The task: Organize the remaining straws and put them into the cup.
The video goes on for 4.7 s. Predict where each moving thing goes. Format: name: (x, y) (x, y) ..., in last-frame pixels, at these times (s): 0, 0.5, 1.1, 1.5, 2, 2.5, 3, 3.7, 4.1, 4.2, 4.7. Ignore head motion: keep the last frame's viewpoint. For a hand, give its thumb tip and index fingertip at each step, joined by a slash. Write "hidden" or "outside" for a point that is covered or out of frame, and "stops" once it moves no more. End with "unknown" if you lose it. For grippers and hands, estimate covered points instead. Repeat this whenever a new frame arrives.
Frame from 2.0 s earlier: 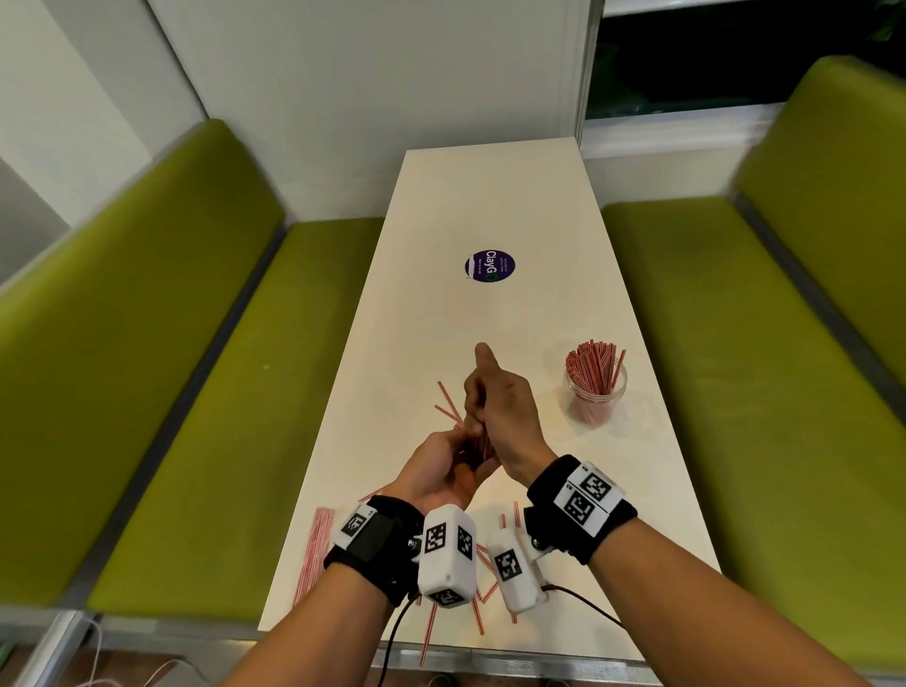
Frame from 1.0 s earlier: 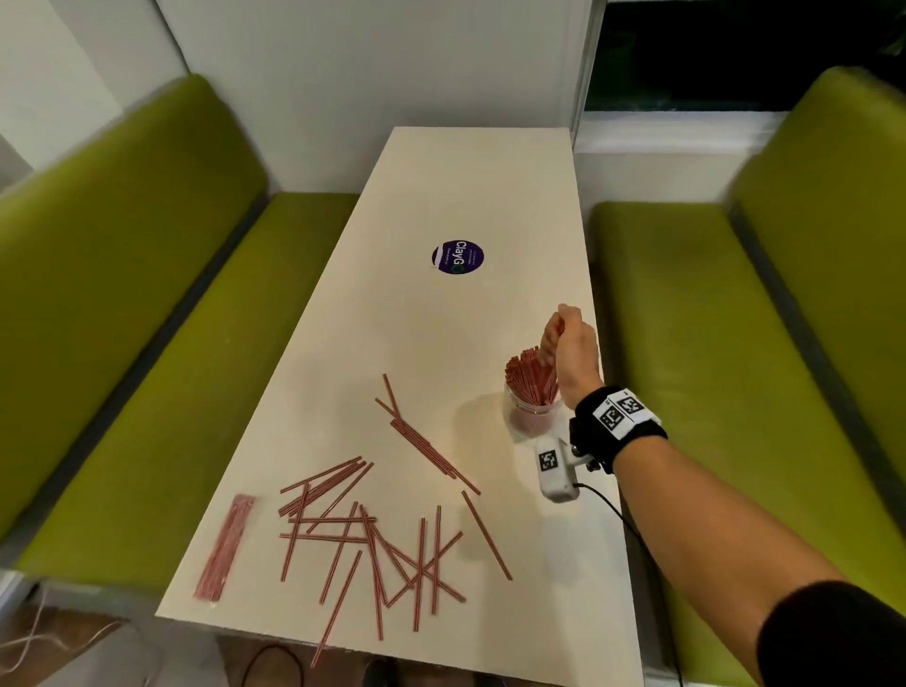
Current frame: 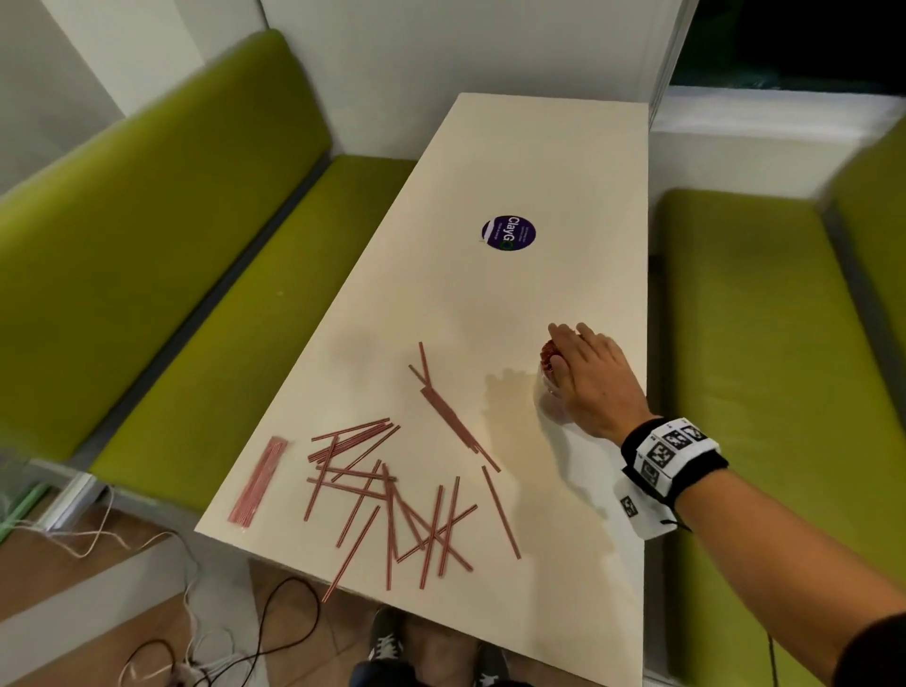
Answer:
bunch of loose red straws: (403, 479) (403, 479) (393, 483) (390, 474) (390, 464) (399, 461) (396, 470) (395, 470) (396, 464) (395, 461) (416, 448)

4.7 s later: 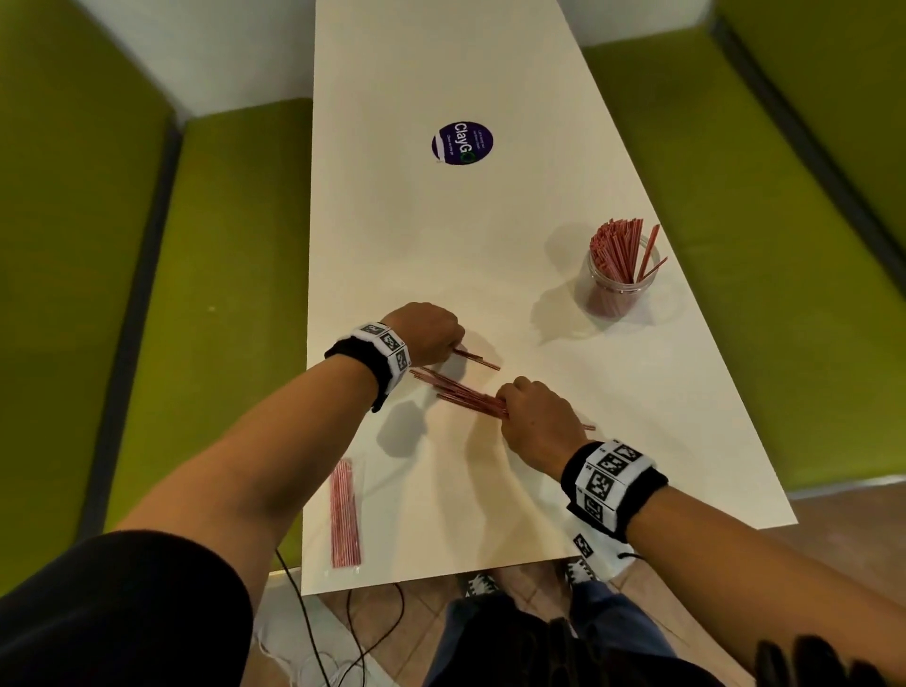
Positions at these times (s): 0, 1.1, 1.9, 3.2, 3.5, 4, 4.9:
bunch of loose red straws: (488, 404) (523, 420) (480, 406) (486, 413) (511, 412) (488, 413) (483, 417)
left hand: (449, 340)/(445, 343) (491, 410)/(489, 400) (433, 365)/(431, 371) (446, 401)/(436, 398) (480, 412)/(469, 408) (415, 415)/(423, 407) (479, 450)/(481, 387)
right hand: (511, 412)/(504, 405) (552, 453)/(562, 405) (500, 443)/(495, 370) (516, 425)/(512, 387) (551, 442)/(555, 387) (538, 424)/(541, 404) (493, 424)/(494, 402)

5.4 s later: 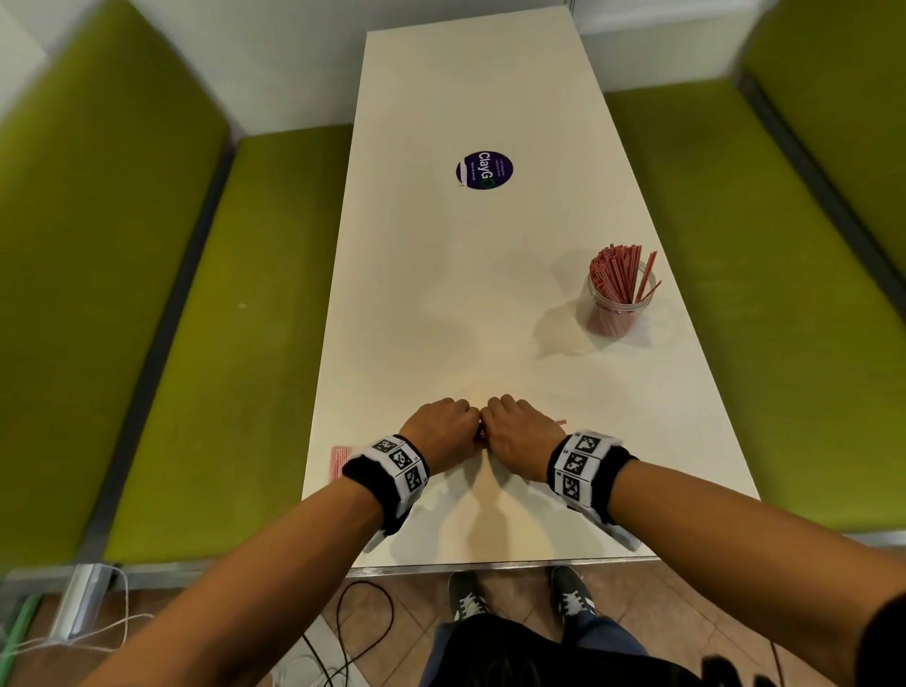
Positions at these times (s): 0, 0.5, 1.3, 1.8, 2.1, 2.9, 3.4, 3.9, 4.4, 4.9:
bunch of loose red straws: (483, 431) (486, 436) (482, 431) (516, 375) (598, 298) (599, 327) (629, 332) (654, 312) (648, 263) (624, 277)
left hand: (476, 430)/(463, 424) (476, 432)/(465, 435) (467, 433)/(467, 431) (495, 393)/(512, 309) (517, 343)/(520, 341) (578, 362)/(593, 350) (603, 370)/(620, 360) (624, 363)/(644, 353) (557, 394)/(579, 403) (627, 300)/(607, 257)
right hand: (492, 422)/(490, 418) (500, 435)/(494, 429) (497, 443)/(492, 431) (507, 391)/(512, 400) (570, 301)/(569, 320) (579, 311)/(579, 310) (610, 285)/(624, 320) (685, 247)/(669, 321) (656, 193)/(658, 231) (623, 221)/(616, 258)

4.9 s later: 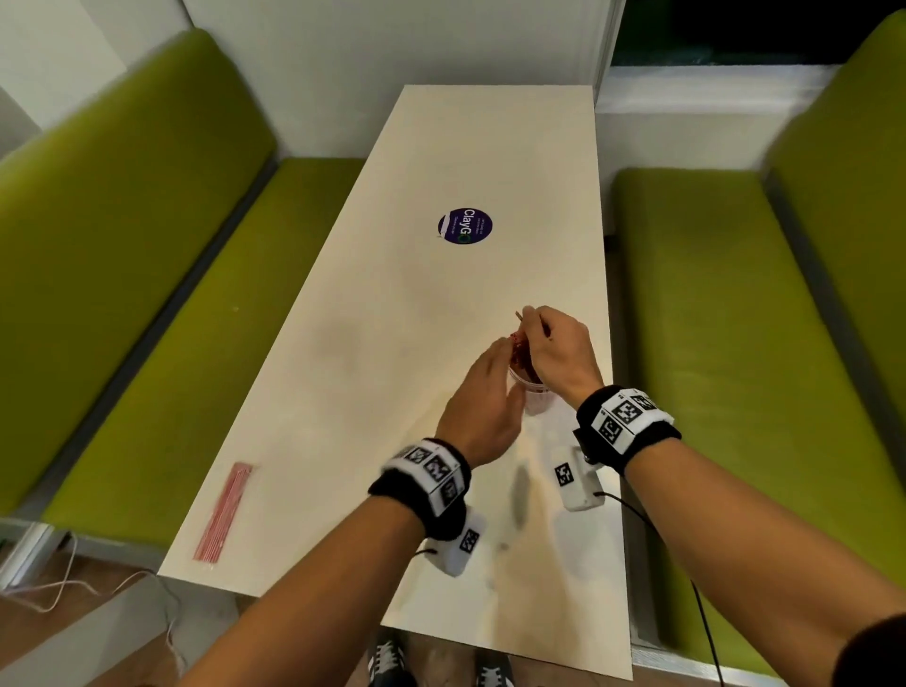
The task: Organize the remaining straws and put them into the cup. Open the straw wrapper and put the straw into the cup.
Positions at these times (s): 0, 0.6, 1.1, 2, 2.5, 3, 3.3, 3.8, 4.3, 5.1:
pack of red striped straws: (224, 511) (224, 511) (224, 511) (220, 500) (221, 498) (222, 495) (235, 467) (337, 494) (426, 555) (449, 524)
clear plastic straw wrapper: (224, 511) (224, 511) (224, 511) (220, 500) (221, 498) (222, 495) (238, 464) (337, 494) (426, 555) (449, 524)
left hand: (516, 381)/(509, 335) (542, 377)/(531, 335) (544, 370)/(538, 329) (228, 516)/(205, 492) (219, 522)/(217, 512) (229, 513)/(233, 495) (246, 464)/(264, 476) (344, 490)/(355, 459) (404, 477)/(402, 453) (407, 472)/(429, 454)
right hand: (530, 304)/(525, 337) (557, 335)/(545, 319) (553, 343)/(549, 314) (229, 482)/(248, 453) (238, 478)/(238, 468) (241, 465)/(240, 461) (258, 442)/(249, 428) (360, 442)/(330, 438) (430, 472)/(389, 482) (411, 503)/(397, 508)

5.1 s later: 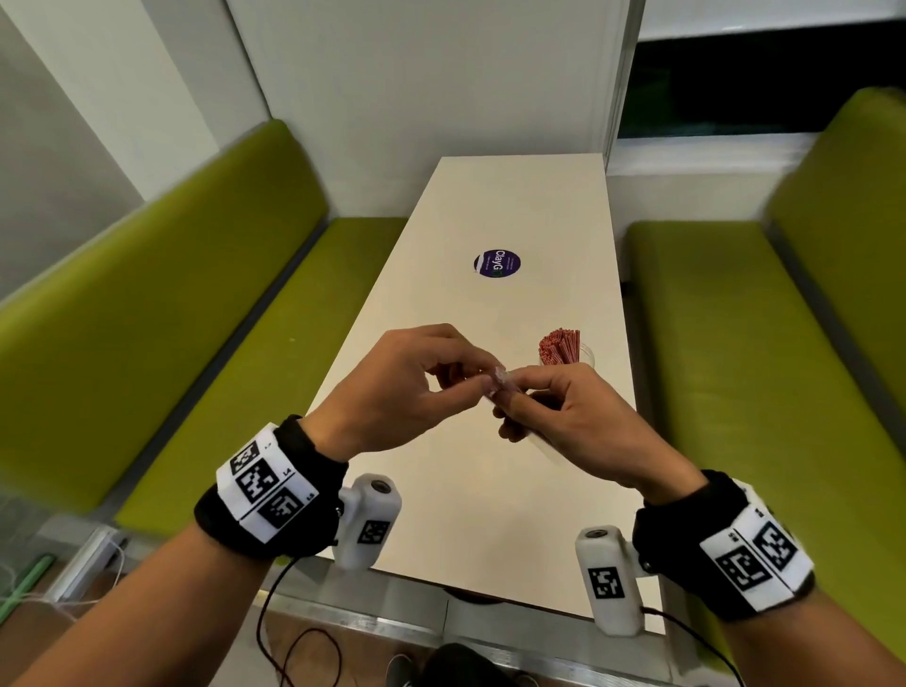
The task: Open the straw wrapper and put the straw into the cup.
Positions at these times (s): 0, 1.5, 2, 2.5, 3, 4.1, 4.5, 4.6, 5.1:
pack of red striped straws: (518, 404) (493, 400) (497, 394) (483, 407) (508, 399) (525, 377) (547, 313) (560, 293) (578, 356)
clear plastic straw wrapper: (518, 404) (492, 394) (497, 391) (483, 406) (508, 397) (525, 395) (573, 387) (592, 396) (599, 401)
left hand: (486, 379)/(500, 369) (464, 363)/(465, 363) (471, 362)/(470, 359) (458, 369)/(460, 381) (479, 407)/(485, 380) (530, 364)/(542, 345) (539, 296)/(541, 295) (551, 273)/(555, 274) (580, 339)/(581, 341)
right hand: (494, 386)/(480, 402) (494, 377)/(506, 426) (484, 372)/(476, 407) (488, 398)/(471, 418) (514, 377)/(493, 362) (523, 393)/(505, 395) (574, 392)/(560, 396) (594, 404)/(579, 405) (601, 407)/(588, 405)

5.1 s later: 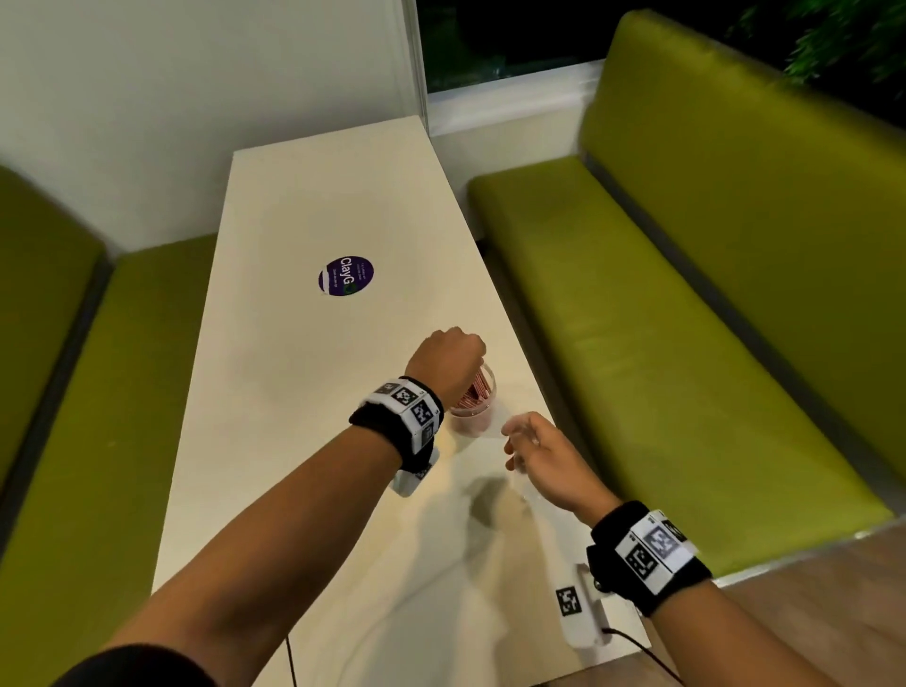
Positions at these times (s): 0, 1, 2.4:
clear plastic straw wrapper: (515, 439) (458, 498) (227, 675)
left hand: (468, 359)/(469, 358) (470, 557)/(459, 515) outside
right hand: (516, 434)/(502, 436) (454, 469)/(431, 474) (223, 678)/(206, 650)

